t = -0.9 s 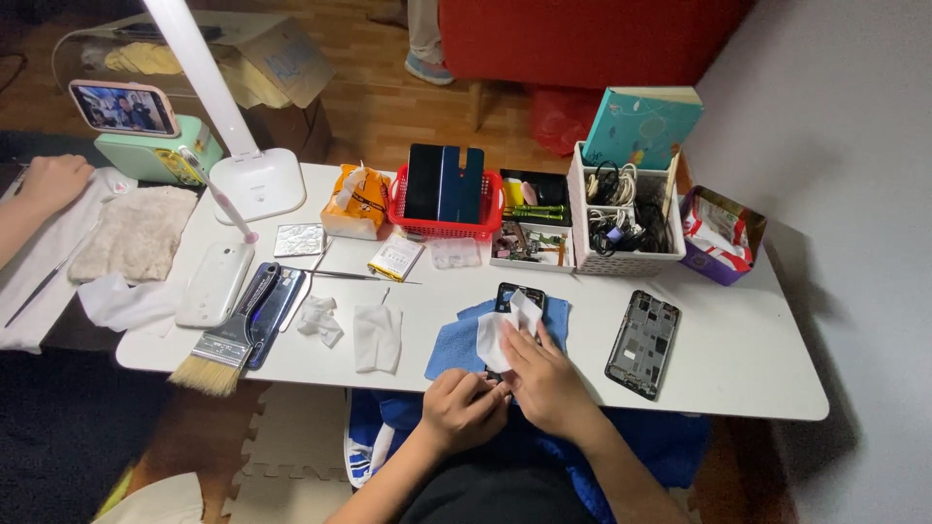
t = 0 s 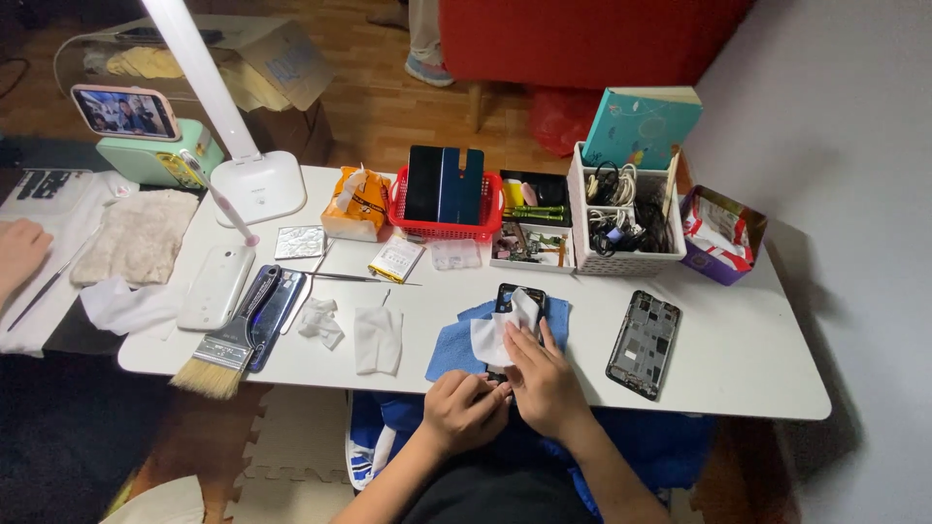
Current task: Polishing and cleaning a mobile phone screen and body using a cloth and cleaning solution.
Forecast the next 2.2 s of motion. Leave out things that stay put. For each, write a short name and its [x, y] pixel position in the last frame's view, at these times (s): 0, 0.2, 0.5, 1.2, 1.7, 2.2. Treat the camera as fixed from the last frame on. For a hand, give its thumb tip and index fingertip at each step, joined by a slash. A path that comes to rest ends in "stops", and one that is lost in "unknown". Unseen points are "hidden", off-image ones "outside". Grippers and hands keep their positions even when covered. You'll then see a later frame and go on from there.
left hand: [504, 396]/[508, 390] [506, 397]/[507, 391] [506, 395]/[508, 389] [509, 397]/[508, 389] [502, 392]/[492, 403] [506, 394]/[509, 387]
right hand: [504, 368]/[501, 336] [499, 360]/[494, 324] [510, 353]/[507, 317] [521, 372]/[515, 344] [503, 386]/[498, 356] [512, 369]/[506, 336]

